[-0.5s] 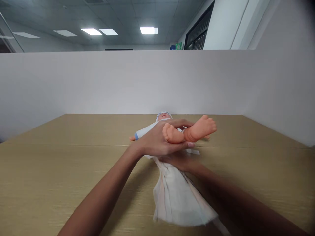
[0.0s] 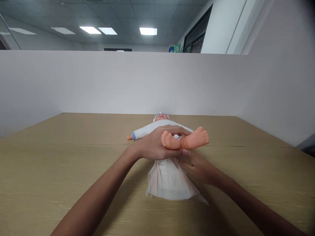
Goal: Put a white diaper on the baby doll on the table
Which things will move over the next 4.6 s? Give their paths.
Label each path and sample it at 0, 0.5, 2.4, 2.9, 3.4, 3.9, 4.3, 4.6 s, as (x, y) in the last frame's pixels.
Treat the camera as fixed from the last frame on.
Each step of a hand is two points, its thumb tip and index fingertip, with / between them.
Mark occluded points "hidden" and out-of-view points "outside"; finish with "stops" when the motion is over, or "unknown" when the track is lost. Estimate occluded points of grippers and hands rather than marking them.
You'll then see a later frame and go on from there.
baby doll in white outfit: (164, 133) (167, 142) (168, 160) stops
white diaper: (171, 176) (175, 180) (165, 142) (169, 167) (173, 170) (170, 171) (170, 172) (173, 174)
left hand: (191, 155)/(196, 142) (166, 187)/(176, 165) (158, 127)/(157, 130) (158, 147)/(157, 153) (169, 146)/(168, 144) (190, 165)/(185, 154) (185, 165)/(183, 151) (189, 166)/(185, 140)
right hand: (176, 156)/(171, 149) (192, 169)/(180, 159) (173, 128)/(170, 131) (179, 150)/(175, 152) (198, 166)/(202, 166) (198, 165)/(206, 173) (176, 150)/(180, 156) (185, 174)/(178, 155)

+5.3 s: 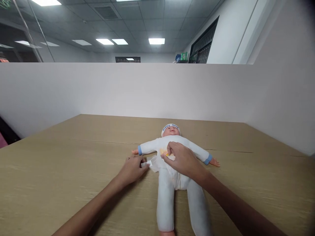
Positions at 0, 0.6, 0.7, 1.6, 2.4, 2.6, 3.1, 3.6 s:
left hand: (149, 164)/(143, 167) (165, 145)/(163, 147) (167, 148)/(163, 152) (178, 190)/(170, 188) (176, 184)/(175, 185) (177, 183)/(172, 175) (178, 179)/(173, 178) (165, 171)/(165, 170)
right hand: (164, 155)/(171, 155) (170, 149)/(177, 155) (172, 149)/(178, 154) (189, 189)/(190, 192) (184, 190)/(187, 191) (186, 185)/(190, 180) (190, 182)/(191, 186) (210, 187)/(201, 176)

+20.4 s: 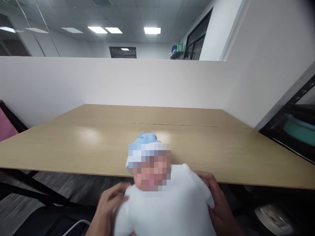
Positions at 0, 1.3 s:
baby doll in white outfit: (165, 213) (164, 139)
left hand: (127, 228)/(126, 189) (144, 132)/(140, 129)
right hand: (196, 197)/(190, 177) (180, 134)/(182, 131)

